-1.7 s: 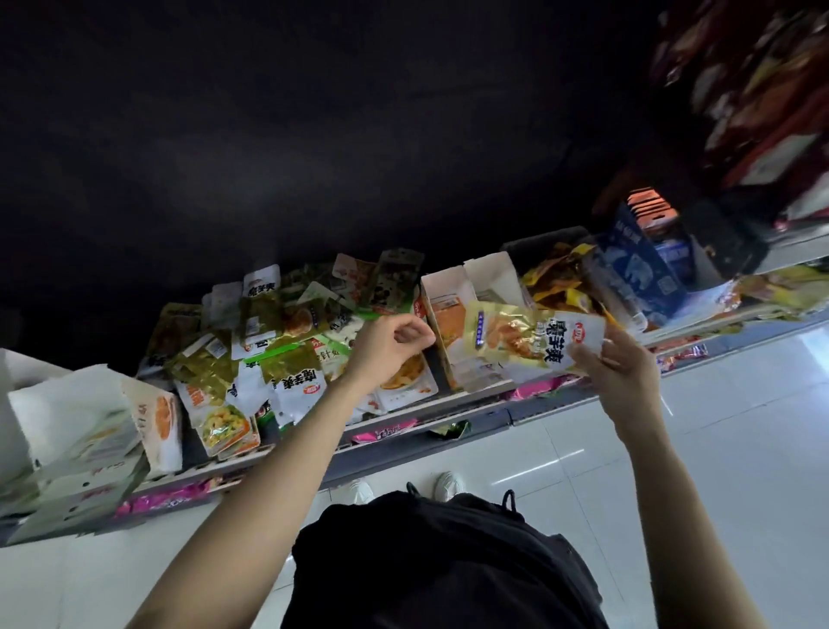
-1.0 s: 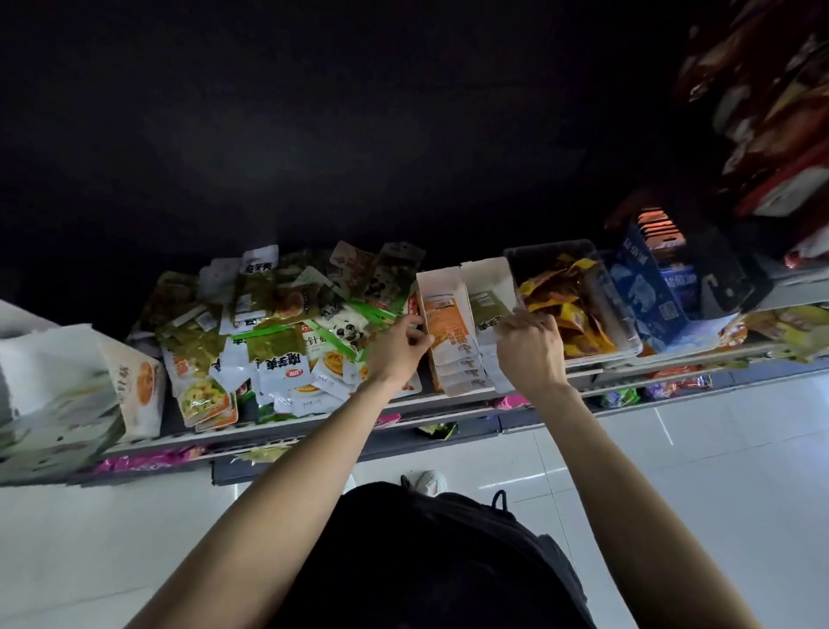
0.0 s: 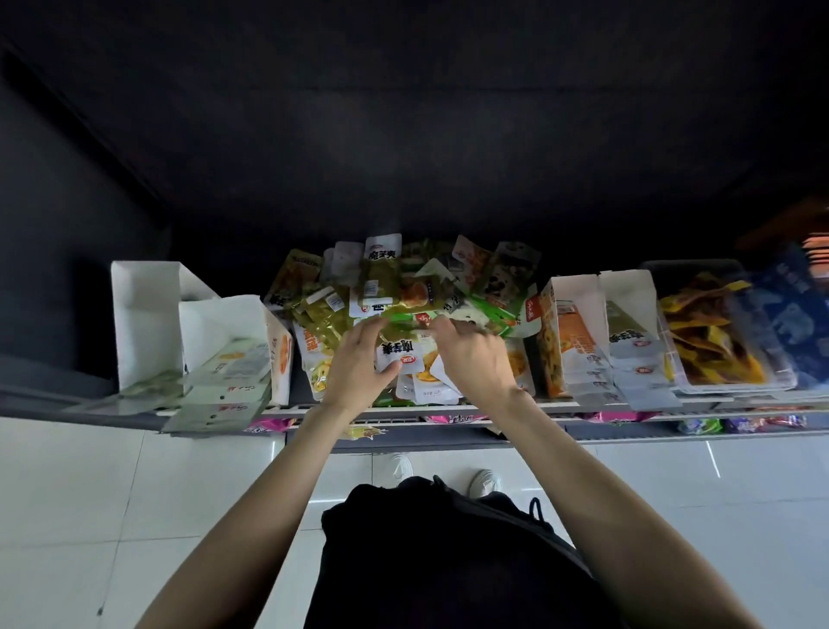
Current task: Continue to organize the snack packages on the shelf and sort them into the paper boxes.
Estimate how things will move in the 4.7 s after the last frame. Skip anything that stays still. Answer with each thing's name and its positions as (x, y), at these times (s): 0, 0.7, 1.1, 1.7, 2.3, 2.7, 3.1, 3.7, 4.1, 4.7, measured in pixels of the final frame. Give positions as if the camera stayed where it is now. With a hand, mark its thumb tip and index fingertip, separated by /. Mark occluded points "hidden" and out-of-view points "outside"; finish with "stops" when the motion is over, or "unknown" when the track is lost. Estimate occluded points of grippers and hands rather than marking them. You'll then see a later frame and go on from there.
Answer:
gold and white konjac snack packet: (396, 342) (617, 342) (650, 338) (632, 332) stops
green panda snack packet: (466, 315) (466, 315) (466, 315) (471, 324) (448, 325) (454, 382) (376, 405) (130, 334) (155, 380) (144, 389)
left hand: (400, 358)/(384, 316) (568, 328)/(575, 321) (631, 329)/(632, 299) (459, 337)/(445, 324) (441, 339)/(421, 326) (450, 390)/(442, 363) (336, 430)/(335, 393) (104, 422)/(103, 412) (102, 418)/(105, 404) (339, 392)/(333, 380)
right hand: (455, 344)/(445, 335) (660, 357)/(662, 360) (698, 349)/(691, 351) (504, 335)/(502, 317) (469, 338)/(477, 341) (476, 420)/(489, 412) (397, 406)/(406, 361) (156, 314)/(134, 310) (151, 372)/(125, 362) (422, 379)/(415, 357)

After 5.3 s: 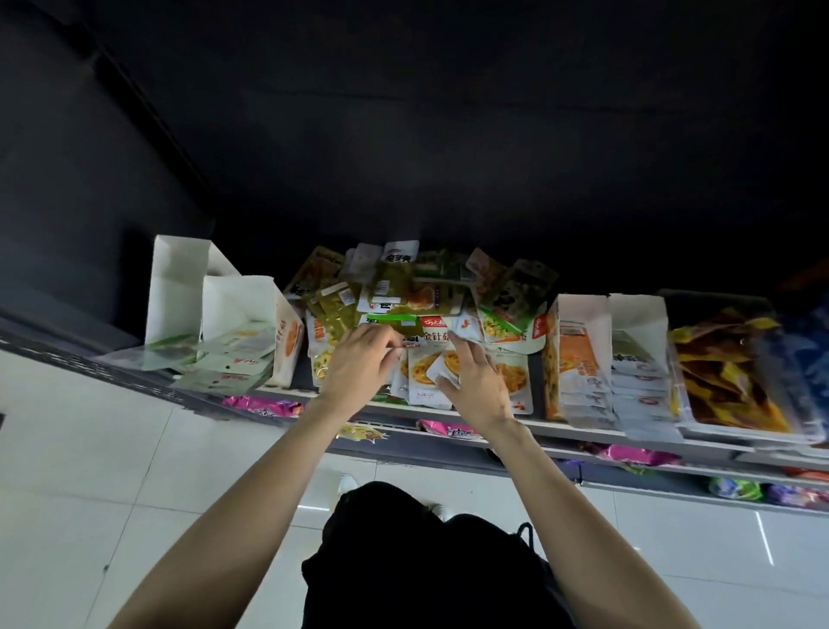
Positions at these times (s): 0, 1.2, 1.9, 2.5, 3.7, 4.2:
gold and white konjac snack packet: (392, 340) (690, 354) (637, 351) stops
gold and white konjac snack packet: hidden (390, 333) (390, 333) (361, 327) (335, 311) (403, 341)
left hand: (399, 350)/(395, 347) (573, 381)/(552, 345) (531, 347)/(528, 342) (370, 353)/(375, 319) (310, 320)/(307, 318) (376, 303)/(378, 298)
right hand: (439, 376)/(450, 331) (726, 366)/(714, 357) (619, 377)/(599, 366) (403, 335)/(394, 297) (372, 342)/(375, 293) (412, 330)/(420, 324)

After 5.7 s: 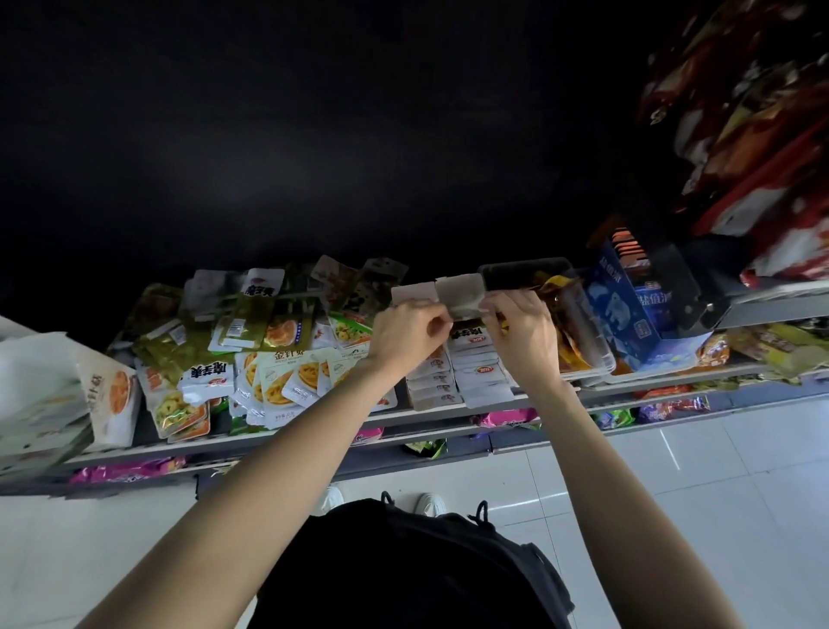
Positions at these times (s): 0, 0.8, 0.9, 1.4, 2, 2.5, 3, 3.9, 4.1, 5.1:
gold and white konjac snack packet: (253, 307) (253, 307) (249, 304) (263, 348) (277, 371) (486, 314) (467, 330) (463, 323) stops
gold and white konjac snack packet: (272, 333) (272, 333) (272, 333) (272, 333) (272, 333) (272, 333) (272, 333) (276, 337) (267, 363) (496, 305)
left hand: (449, 316)/(447, 321) (220, 390)/(200, 366) (215, 395)/(198, 366) (221, 378)/(217, 366) (228, 393)/(241, 379) (385, 347)/(390, 314) (407, 351)/(399, 311) (221, 384)/(220, 383) (244, 370)/(243, 377) (408, 347)/(395, 315)
right hand: (496, 318)/(488, 310) (271, 358)/(258, 331) (250, 357)/(241, 316) (274, 409)/(262, 386) (323, 357)/(333, 349) (532, 336)/(542, 332) (497, 346)/(468, 328) (273, 368)/(272, 322) (259, 390)/(269, 348) (534, 333)/(523, 304)

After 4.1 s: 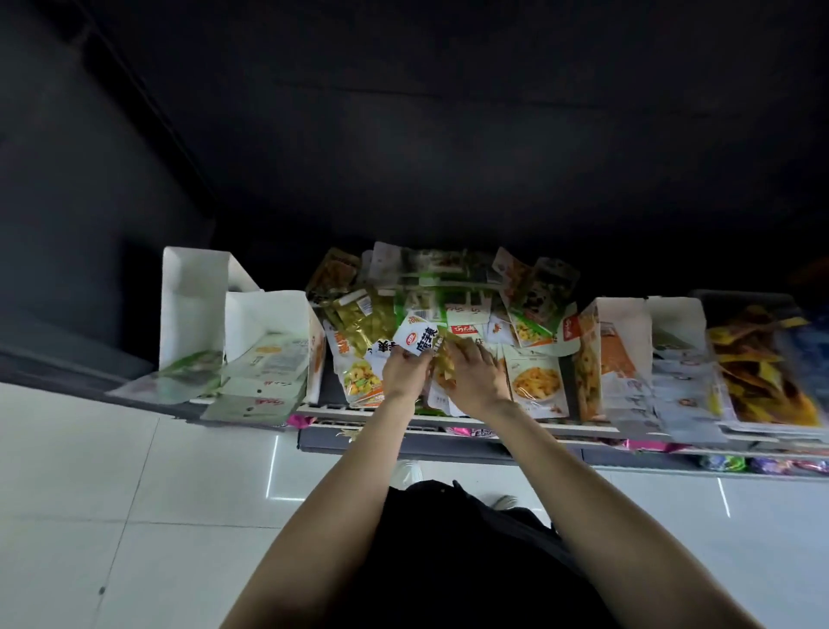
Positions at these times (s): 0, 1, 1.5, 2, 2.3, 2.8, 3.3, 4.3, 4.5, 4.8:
gold and white konjac snack packet: (434, 346) (764, 347) (687, 350) stops
white enoki mushroom packet: (464, 348) (464, 348) (464, 348) (464, 348) (466, 355) (469, 384) (303, 303) (264, 359) stops
left hand: (428, 353)/(421, 358) (617, 366)/(600, 328) (610, 365)/(597, 330) (503, 385)/(495, 368) (515, 390)/(495, 374) (432, 388)/(440, 366) (280, 416)/(258, 366) (366, 384)/(371, 375) (434, 387)/(431, 380) (460, 383)/(450, 378)
right hand: (438, 374)/(447, 334) (828, 391)/(819, 356) (695, 366)/(686, 345) (530, 397)/(549, 366) (520, 387)/(535, 376) (496, 382)/(517, 340) (348, 303)/(351, 299) (473, 382)/(465, 371) (487, 398)/(499, 368) (487, 399)/(499, 366)

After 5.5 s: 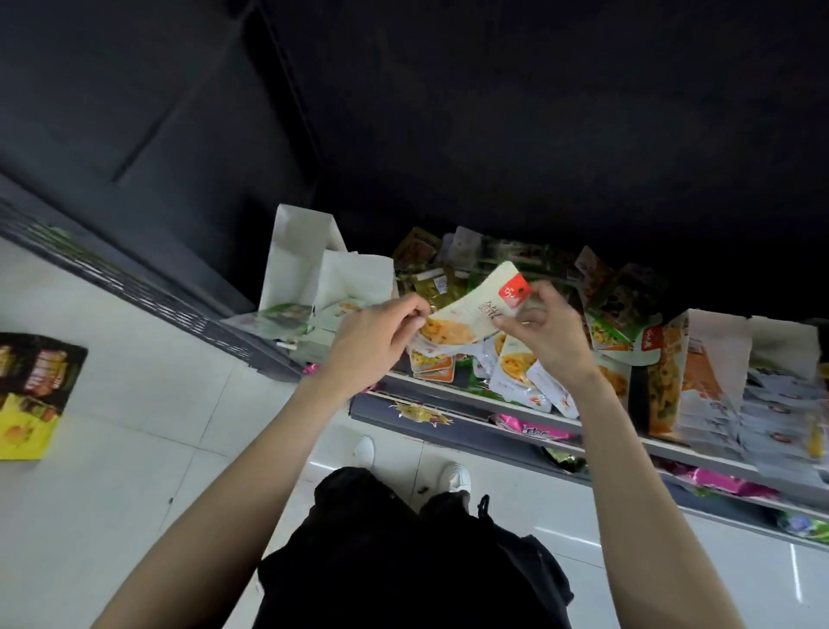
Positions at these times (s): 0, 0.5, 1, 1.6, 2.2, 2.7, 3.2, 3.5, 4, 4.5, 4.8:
white enoki mushroom packet: (469, 315) (356, 275) (351, 316) (346, 317) (346, 317) (346, 317) hidden hidden hidden hidden hidden
white enoki mushroom packet: (521, 363) (521, 363) (521, 363) (521, 363) (525, 352) (476, 331) (378, 280) (349, 292) (348, 312) stops
left hand: (425, 317)/(424, 312) (331, 334)/(335, 317) (330, 326)/(317, 327) (506, 382)/(485, 366) (515, 372)/(500, 369) (441, 322)/(436, 320) (321, 332)/(315, 317) (329, 337)/(329, 328) (334, 333)/(315, 332) (483, 357)/(487, 337) (512, 361)/(502, 316)
right hand: (488, 321)/(510, 291) (383, 274)/(384, 266) (362, 330)/(356, 309) (531, 396)/(531, 362) (541, 385)/(539, 358) (530, 332)/(564, 313) (428, 273)/(423, 269) (375, 298)/(351, 291) (339, 317)/(340, 313) (537, 385)/(542, 364) (536, 398)/(529, 370)

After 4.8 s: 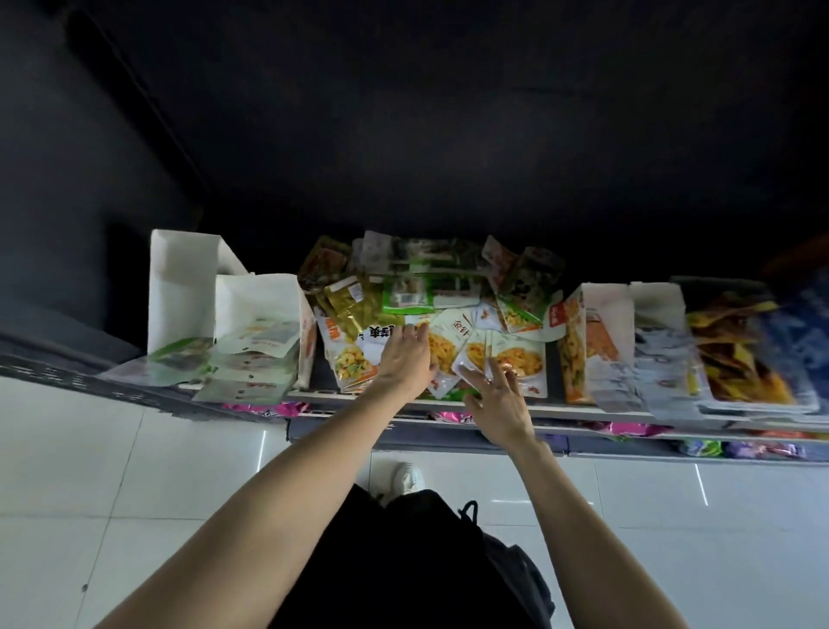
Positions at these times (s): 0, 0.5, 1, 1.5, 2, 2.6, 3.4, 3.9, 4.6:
white enoki mushroom packet: (443, 346) (443, 348) (330, 316) (242, 305) (264, 334) (258, 336) (258, 336) (258, 336) hidden
white enoki mushroom packet: hidden hidden hidden (434, 340) (434, 340) (434, 340) (443, 346) (438, 303) (294, 293)
left hand: (441, 358)/(425, 316) (433, 342)/(422, 332) (264, 308)/(262, 291) (220, 367)/(224, 358) (228, 366)/(227, 363) (427, 370)/(428, 341) (448, 377)/(426, 313) (418, 306)/(413, 292) (206, 340)/(199, 331)
right hand: (468, 390)/(457, 364) (468, 379)/(460, 362) (361, 324)/(367, 308) (278, 303)/(263, 294) (277, 337)/(254, 312) (482, 387)/(479, 361) (472, 384)/(466, 357) (470, 378)/(478, 344) (344, 291)/(342, 287)

